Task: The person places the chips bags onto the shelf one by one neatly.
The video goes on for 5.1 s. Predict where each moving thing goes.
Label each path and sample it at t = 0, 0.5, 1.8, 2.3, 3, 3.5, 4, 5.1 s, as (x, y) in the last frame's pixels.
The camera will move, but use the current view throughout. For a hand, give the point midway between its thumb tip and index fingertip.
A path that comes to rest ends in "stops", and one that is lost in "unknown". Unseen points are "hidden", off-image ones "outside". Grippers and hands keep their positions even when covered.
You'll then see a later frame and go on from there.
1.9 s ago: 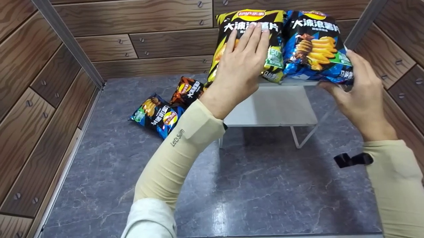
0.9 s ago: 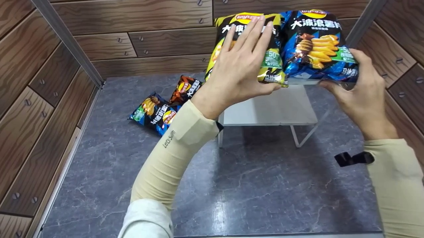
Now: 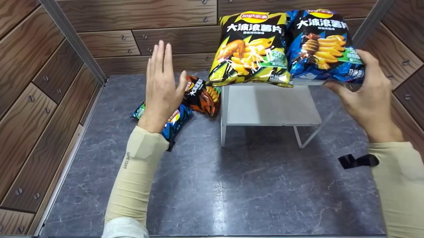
blue and black chips bag: (170, 119) (170, 119) (159, 123) (162, 127) (171, 132) (169, 132) (169, 132) (167, 126)
left hand: (184, 62) (182, 91) (182, 133) (181, 126) (169, 140) (179, 136) (189, 145) (171, 133)

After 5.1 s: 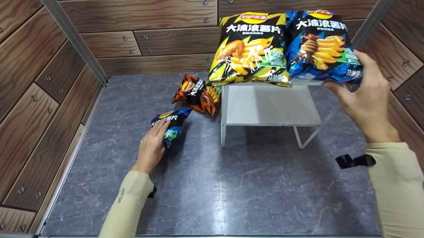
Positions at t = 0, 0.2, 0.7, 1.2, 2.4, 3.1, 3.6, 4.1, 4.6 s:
blue and black chips bag: (168, 126) (169, 126) (179, 135) (202, 149) (279, 131) (271, 110) (282, 104) (291, 103) (292, 102)
left hand: (172, 132) (172, 133) (176, 140) (205, 151) (272, 129) (289, 114) (301, 117) (310, 115) (317, 112)

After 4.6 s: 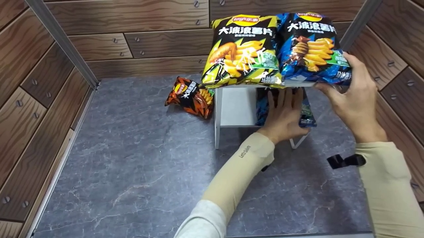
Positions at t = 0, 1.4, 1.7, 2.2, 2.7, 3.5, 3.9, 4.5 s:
orange and black chips bag: (191, 98) (191, 98) (191, 98) (191, 98) (191, 97) (188, 98) (185, 102) (184, 111)
left hand: (309, 113) (251, 136) (218, 124) (210, 116) (211, 110) (207, 121) (201, 126) (188, 135)

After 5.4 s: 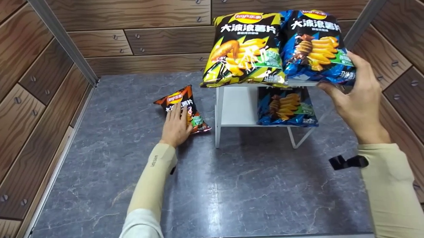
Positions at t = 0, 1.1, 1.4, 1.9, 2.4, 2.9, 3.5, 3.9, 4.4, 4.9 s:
orange and black chips bag: (183, 112) (183, 128) (184, 128) (181, 129) (180, 131) (179, 138) (195, 158) (237, 172) (267, 150) (263, 118)
left hand: (195, 117) (205, 142) (202, 139) (193, 135) (184, 137) (178, 147) (196, 167) (236, 184) (258, 161) (260, 128)

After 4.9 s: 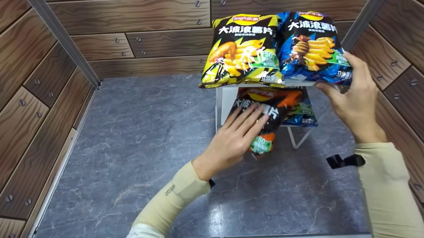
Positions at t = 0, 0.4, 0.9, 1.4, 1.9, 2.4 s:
orange and black chips bag: (260, 117) (250, 103) (244, 102) stops
left hand: (259, 128) (256, 109) (255, 99) (258, 105) (262, 114) (264, 115)

